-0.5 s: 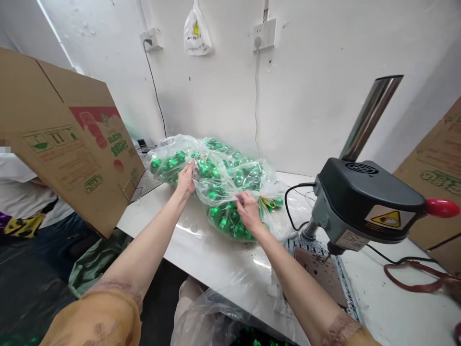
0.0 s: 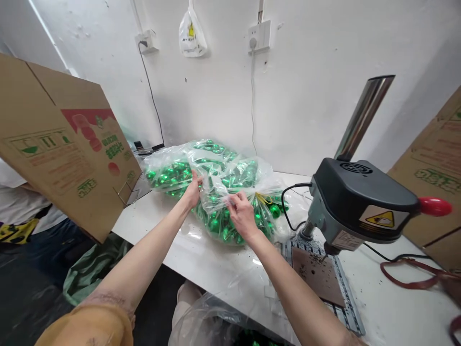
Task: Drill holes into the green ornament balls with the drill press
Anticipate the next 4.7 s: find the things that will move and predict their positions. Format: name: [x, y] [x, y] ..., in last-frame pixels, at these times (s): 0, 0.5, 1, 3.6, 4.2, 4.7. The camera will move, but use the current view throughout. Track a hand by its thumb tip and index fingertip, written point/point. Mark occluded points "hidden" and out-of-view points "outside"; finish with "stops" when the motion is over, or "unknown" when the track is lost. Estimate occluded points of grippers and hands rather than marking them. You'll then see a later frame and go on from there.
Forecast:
large clear bag of green balls: [212, 190] [212, 189] [209, 192] [223, 189] stops
drill press lever with red knob: [434, 207] [434, 207] [434, 207] [423, 190] [428, 194] [436, 207]
shiny green ornament ball: hidden hidden hidden [316, 257] [321, 265] [321, 265]
left hand: [198, 169]/[206, 176] [212, 197]/[211, 199] unknown
right hand: [227, 200]/[226, 199] [223, 222]/[227, 210] [237, 232]/[243, 221] [459, 163]/[380, 176] [416, 157]/[418, 183] [420, 170]/[447, 207]

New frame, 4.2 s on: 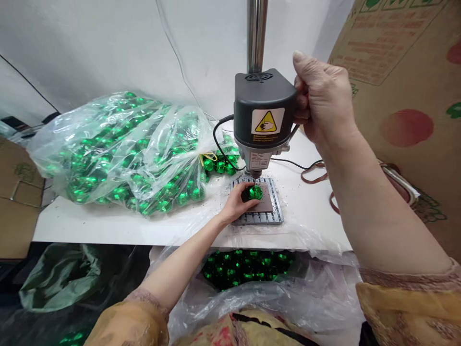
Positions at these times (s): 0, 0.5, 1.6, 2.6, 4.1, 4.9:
drill press lever with red knob: [304, 96] [307, 107] [314, 165] [314, 160] [311, 133] [309, 129]
shiny green ornament ball: hidden hidden hidden hidden [217, 172] [249, 191]
left hand: [260, 201]/[254, 184] [260, 201]/[253, 185] [259, 201]/[253, 185] [260, 201]/[253, 185] [222, 169]/[219, 163] [254, 198]/[248, 183]
right hand: [296, 51]/[298, 86] [293, 64]/[313, 104] [301, 146]/[316, 178] [299, 142]/[312, 172] [302, 95]/[304, 133] [301, 92]/[307, 133]

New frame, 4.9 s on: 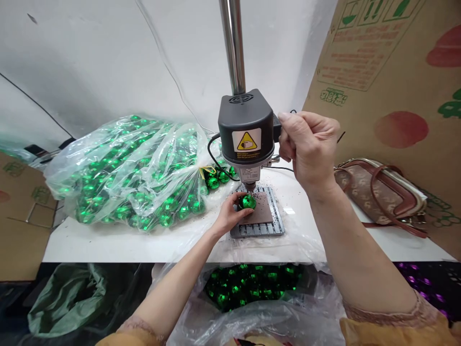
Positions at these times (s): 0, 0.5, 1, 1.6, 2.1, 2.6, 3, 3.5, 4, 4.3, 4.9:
drill press lever with red knob: [297, 140] [296, 142] [297, 174] [296, 181] [294, 185] [295, 153] [295, 155] [295, 154] [298, 152] [298, 152] [297, 171]
shiny green ornament ball: [248, 203] [253, 203] [254, 203] [253, 204] [254, 204] [245, 278] hidden hidden hidden hidden hidden
shiny green ornament ball: [212, 184] [212, 184] [212, 184] [212, 184] [212, 184] [212, 184] [208, 185] [226, 197] [246, 201] [250, 204] [250, 201]
left hand: [253, 209]/[247, 194] [260, 211]/[251, 195] [261, 211]/[252, 196] [261, 211]/[252, 197] [261, 211]/[252, 196] [253, 292]/[250, 267] [219, 194]/[224, 187] [229, 192]/[229, 185] [252, 207]/[245, 192] [259, 212]/[252, 195] [260, 212]/[253, 194]
right hand: [277, 113]/[288, 148] [280, 117]/[295, 153] [286, 160]/[304, 188] [284, 175]/[303, 198] [279, 182]/[302, 201] [280, 130]/[296, 161] [283, 131]/[295, 162] [284, 129]/[295, 163] [284, 130]/[299, 162] [284, 131]/[298, 162] [286, 152]/[306, 182]

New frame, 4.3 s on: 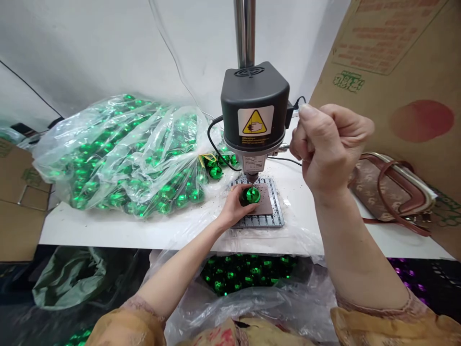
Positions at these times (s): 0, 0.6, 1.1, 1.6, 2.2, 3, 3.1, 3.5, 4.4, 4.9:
drill press lever with red knob: [316, 138] [311, 161] [306, 173] [304, 178] [312, 137] [311, 136] [311, 137] [313, 136] [313, 141] [308, 166]
shiny green ornament ball: [252, 196] [252, 194] [253, 194] [252, 194] [243, 227] hidden hidden hidden hidden hidden
shiny green ornament ball: [216, 172] [216, 172] [216, 172] [216, 172] [216, 172] [219, 168] [219, 169] [238, 194] [252, 193] [252, 193]
left hand: [258, 203]/[252, 186] [260, 203]/[253, 185] [260, 203]/[253, 185] [260, 204]/[253, 185] [257, 238]/[249, 219] [227, 170]/[222, 163] [226, 169]/[221, 164] [241, 193]/[236, 184] [260, 201]/[251, 188] [259, 201]/[250, 188]
right hand: [302, 110]/[313, 151] [301, 138]/[318, 174] [294, 163]/[310, 189] [286, 178]/[311, 196] [296, 106]/[309, 144] [298, 107]/[309, 147] [298, 106]/[309, 148] [299, 106]/[312, 146] [301, 114]/[312, 156] [300, 150]/[317, 180]

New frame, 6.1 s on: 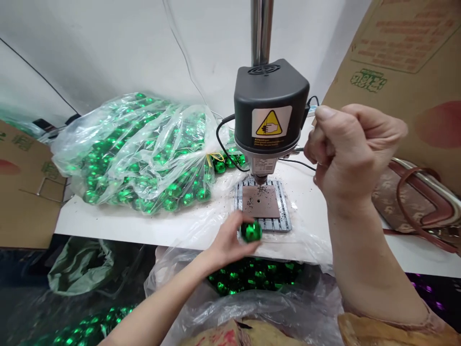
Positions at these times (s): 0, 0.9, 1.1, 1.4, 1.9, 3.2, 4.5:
drill press lever with red knob: [333, 142] [333, 146] [332, 147] [334, 146] [338, 144] [322, 178] [331, 144]
shiny green ornament ball: [220, 167] [219, 165] [221, 170] [237, 189] [255, 192] [262, 196] hidden
left hand: [260, 243]/[255, 226] [222, 173]/[226, 166] [226, 171]/[228, 164] [238, 185]/[238, 177] [256, 196]/[252, 182] [266, 206]/[258, 189] [231, 191]/[234, 187]
right hand: [316, 111]/[327, 153] [323, 112]/[328, 159] [321, 114]/[328, 159] [322, 112]/[329, 158] [329, 115]/[331, 159] [311, 167]/[326, 195] [323, 109]/[329, 156]

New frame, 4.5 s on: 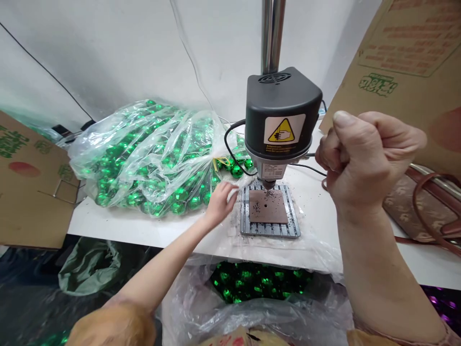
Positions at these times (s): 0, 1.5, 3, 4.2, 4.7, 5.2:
drill press lever with red knob: [346, 151] [351, 152] [340, 178] [348, 145] [342, 155] [339, 153]
shiny green ornament ball: [236, 171] [260, 195] [267, 200] [261, 238] hidden hidden
left hand: [238, 195]/[241, 191] [263, 198]/[259, 185] [274, 208]/[266, 192] [268, 248]/[261, 229] [231, 186]/[239, 182] unknown
right hand: [337, 116]/[344, 162] [337, 119]/[345, 166] [331, 165]/[344, 196] [331, 111]/[344, 153] [336, 116]/[348, 159] [335, 120]/[353, 160]

